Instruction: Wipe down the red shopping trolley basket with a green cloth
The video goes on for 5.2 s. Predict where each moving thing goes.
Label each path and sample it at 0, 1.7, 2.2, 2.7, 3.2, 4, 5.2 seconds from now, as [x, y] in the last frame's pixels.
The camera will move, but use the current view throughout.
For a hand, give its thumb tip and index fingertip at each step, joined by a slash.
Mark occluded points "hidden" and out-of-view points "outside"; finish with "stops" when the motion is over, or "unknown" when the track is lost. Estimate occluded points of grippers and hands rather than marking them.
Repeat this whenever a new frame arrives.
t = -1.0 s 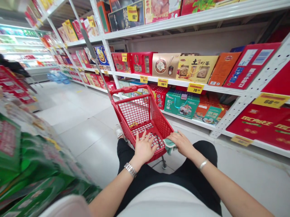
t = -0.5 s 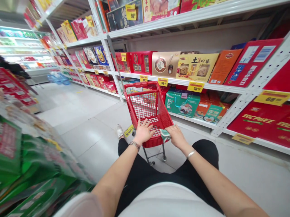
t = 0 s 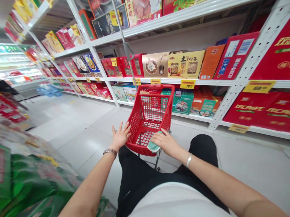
red shopping trolley: [150, 122] [149, 125] [151, 121] [150, 123] [150, 124] [152, 117] [157, 119]
green cloth with white trim: [154, 145] [178, 105] [152, 133] [171, 115] [174, 110] [169, 121] [196, 108]
left hand: [116, 133]/[119, 128] [123, 139]/[122, 132] [124, 139]/[124, 132] [122, 142]/[121, 134] [114, 133]/[115, 128] [142, 117]/[144, 115] [141, 124]/[144, 117]
right hand: [144, 141]/[137, 142] [166, 102]/[162, 104] [137, 133]/[135, 134] [160, 113]/[156, 113] [164, 110]/[159, 108] [163, 121]/[154, 114] [185, 109]/[174, 106]

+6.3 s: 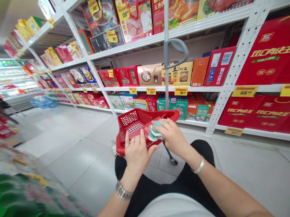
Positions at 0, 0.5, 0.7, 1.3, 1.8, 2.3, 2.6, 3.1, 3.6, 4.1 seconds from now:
red shopping trolley: [141, 128] [142, 132] [143, 133] [140, 130] [145, 129] [144, 136] [142, 137] [139, 140] stops
green cloth with white trim: [155, 131] [172, 124] [172, 128] [169, 148] [164, 162] [141, 143] [141, 143] [160, 126] [133, 142] [150, 131]
left hand: [142, 144]/[130, 130] [126, 153]/[120, 133] [109, 145]/[110, 133] [131, 137]/[134, 129] [123, 139]/[124, 134] [105, 153]/[112, 146] [95, 156]/[104, 151] [88, 156]/[97, 153] stops
right hand: [150, 134]/[139, 129] [165, 125]/[154, 119] [165, 130]/[153, 121] [158, 147]/[159, 134] [152, 159]/[151, 150] [135, 146]/[127, 137] [133, 144]/[123, 140] [153, 127]/[145, 122] [125, 145]/[115, 138] [144, 130]/[136, 128]

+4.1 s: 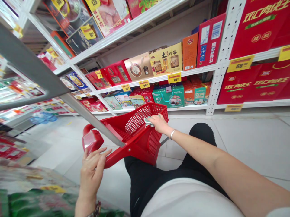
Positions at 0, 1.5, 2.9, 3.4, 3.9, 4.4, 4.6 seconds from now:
red shopping trolley: [138, 133] [137, 127] [144, 131] [142, 129] [143, 127] stops
green cloth with white trim: [149, 122] [157, 113] [181, 115] [167, 110] [143, 132] [164, 118] [161, 118]
left hand: [91, 157]/[99, 152] [106, 137]/[99, 143] [104, 145]/[101, 148] [110, 144]/[105, 147] [108, 146]/[104, 148] [108, 151]/[103, 142] [109, 150]/[109, 141]
right hand: [143, 123]/[134, 122] [147, 116]/[143, 113] [172, 120]/[164, 113] [159, 118]/[154, 107] [137, 138]/[125, 133] [158, 122]/[149, 119] [156, 122]/[147, 119]

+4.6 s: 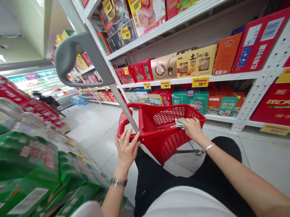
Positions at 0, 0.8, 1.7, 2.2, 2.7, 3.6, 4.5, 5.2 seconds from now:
red shopping trolley: [162, 128] [159, 128] [160, 127] [154, 127] [157, 125] [157, 126] [158, 125] [157, 119]
green cloth with white trim: [180, 123] [180, 124] [154, 133] [185, 124] [203, 116] [165, 128] [196, 117] [187, 125]
left hand: [124, 141]/[126, 133] [121, 139]/[122, 132] [136, 139]/[137, 130] [134, 137]/[135, 126] [135, 137]/[136, 127] [136, 138]/[137, 129] [137, 138]/[138, 129] [138, 132]/[136, 122]
right hand: [173, 126]/[164, 121] [171, 127]/[163, 122] [144, 135]/[135, 130] [174, 128]/[165, 122] [189, 123]/[186, 111] [157, 132]/[148, 127] [185, 124]/[179, 118] [179, 132]/[173, 126]

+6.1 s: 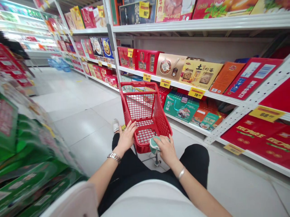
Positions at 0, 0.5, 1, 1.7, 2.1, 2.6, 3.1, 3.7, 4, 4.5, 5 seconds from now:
red shopping trolley: [144, 119] [143, 120] [142, 119] [141, 120] [142, 120] [143, 119] [148, 122] [151, 119] [151, 117] [158, 120] [157, 123]
green cloth with white trim: [155, 145] [168, 139] [136, 148] [159, 143] [164, 137] [145, 141] [167, 141] [156, 138] [155, 138] [180, 139] [158, 124]
left hand: [118, 136]/[125, 129] [118, 137]/[125, 129] [118, 137]/[122, 130] [116, 139]/[123, 130] [116, 137]/[126, 130] [121, 122]/[122, 120] [129, 124]/[129, 121] [138, 124]/[135, 122] [138, 125]/[135, 123] [133, 112]/[130, 115] [138, 121]/[139, 122]
right hand: [148, 148]/[139, 140] [161, 143]/[153, 132] [124, 154]/[115, 148] [152, 145]/[143, 138] [157, 139]/[149, 132] [138, 142]/[130, 135] [159, 142]/[152, 134] [140, 143]/[143, 129] [145, 139]/[141, 131] [171, 141]/[163, 133] [148, 127]/[144, 117]

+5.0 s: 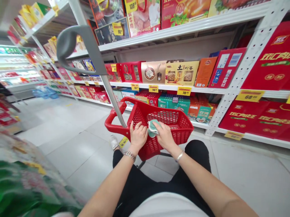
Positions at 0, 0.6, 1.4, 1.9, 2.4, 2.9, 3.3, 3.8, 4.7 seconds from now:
red shopping trolley: [152, 127] [144, 135] [143, 131] [143, 132] [142, 130] [141, 131] [142, 128] [142, 123] [138, 128]
green cloth with white trim: [153, 128] [175, 134] [138, 138] [169, 132] [160, 128] [150, 135] [173, 130] [160, 138] [167, 139]
left hand: [133, 130]/[134, 131] [124, 139]/[126, 135] [113, 134]/[116, 128] [114, 132]/[115, 128] [112, 127]/[114, 126] [110, 129]/[113, 127] [112, 126]/[115, 125] [130, 130]/[132, 127] [119, 140]/[119, 134]
right hand: [145, 133]/[138, 124] [167, 137]/[159, 130] [129, 140]/[122, 133] [159, 133]/[154, 128] [149, 130]/[144, 124] [139, 136]/[134, 131] [163, 133]/[157, 127] [153, 145]/[145, 136] [163, 146]/[150, 142]

